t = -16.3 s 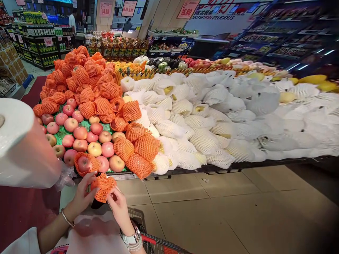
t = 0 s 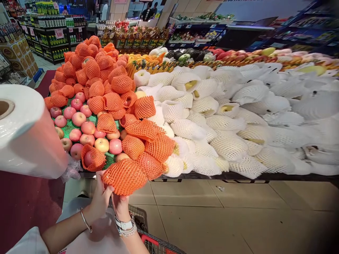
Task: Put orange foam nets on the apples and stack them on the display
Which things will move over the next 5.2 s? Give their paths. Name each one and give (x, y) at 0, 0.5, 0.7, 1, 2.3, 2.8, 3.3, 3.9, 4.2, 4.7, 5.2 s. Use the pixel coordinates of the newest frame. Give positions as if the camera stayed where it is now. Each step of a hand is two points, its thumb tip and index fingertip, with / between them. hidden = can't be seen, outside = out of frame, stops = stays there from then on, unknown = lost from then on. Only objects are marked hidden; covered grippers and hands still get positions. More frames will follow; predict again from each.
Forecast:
orange foam net: (125, 177) (123, 172) (123, 171) (125, 167) (113, 164) (115, 161) (111, 158) (105, 158) (107, 155) (110, 157) (110, 157)
red apple: (122, 177) (122, 172) (122, 171) (124, 167) (113, 164) (115, 161) (111, 158) (105, 158) (107, 155) (110, 157) (110, 157)
left hand: (110, 184)/(109, 170) (109, 178)/(106, 162) (110, 179)/(108, 162) (108, 176)/(114, 166) (105, 170)/(104, 152) (110, 169)/(111, 154) (107, 166)/(107, 151) (104, 167)/(107, 153) (85, 175)/(76, 162) (89, 167)/(80, 153) (92, 167)/(81, 153)

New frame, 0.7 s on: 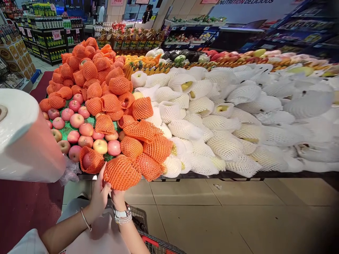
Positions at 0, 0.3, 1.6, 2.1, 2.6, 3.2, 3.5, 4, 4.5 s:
orange foam net: (122, 173) (123, 169) (112, 166) (113, 163) (109, 160) (103, 160) (105, 157) (108, 159) (108, 159)
red apple: (121, 173) (122, 169) (112, 166) (113, 163) (109, 160) (103, 160) (105, 157) (108, 159) (108, 159)
left hand: (109, 181)/(106, 164) (107, 178)/(113, 168) (104, 172)/(102, 153) (109, 171)/(109, 156) (106, 167)/(105, 153) (103, 169)/(105, 154) (84, 177)/(74, 164) (88, 169)/(79, 155) (91, 169)/(80, 155)

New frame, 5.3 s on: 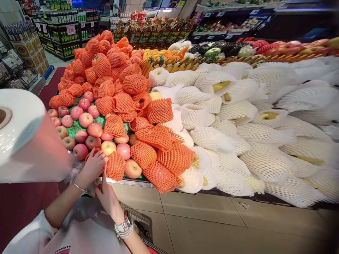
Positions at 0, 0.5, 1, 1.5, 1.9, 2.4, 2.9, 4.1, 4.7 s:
orange foam net: (154, 137) (154, 137) (154, 137) (154, 137) (154, 137) (154, 137) (154, 137) (123, 165) (122, 171)
pink-red apple: (123, 151) (123, 151) (123, 151) (122, 151) (121, 151) (138, 147) (111, 171) (103, 174) (119, 187)
left hand: (104, 163)/(110, 162) (104, 162)/(105, 159) (103, 162)/(106, 152) (117, 166)/(121, 157) (121, 172)/(122, 160) (119, 160)/(117, 150) (103, 166)/(109, 162) (92, 176)/(96, 161) (110, 190)/(119, 169)
right hand: (95, 185)/(101, 169) (96, 180)/(96, 170) (122, 170)/(117, 164) (125, 152)/(121, 147) (124, 156)/(119, 146) (133, 159)/(136, 137) (153, 154)/(159, 135) (140, 164)/(145, 167) (134, 175)/(135, 179)

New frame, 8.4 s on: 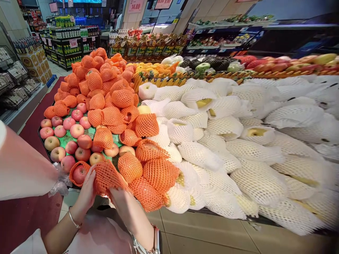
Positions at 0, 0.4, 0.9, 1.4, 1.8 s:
orange foam net: (109, 179) (105, 175) (93, 171) (98, 180) (106, 180)
pink-red apple: (105, 179) (105, 175) (94, 173) (99, 184) (110, 182)
left hand: (95, 168)/(97, 164) (92, 170)/(93, 165) (78, 163)/(78, 160) (86, 175)/(83, 169) (93, 173)/(91, 168)

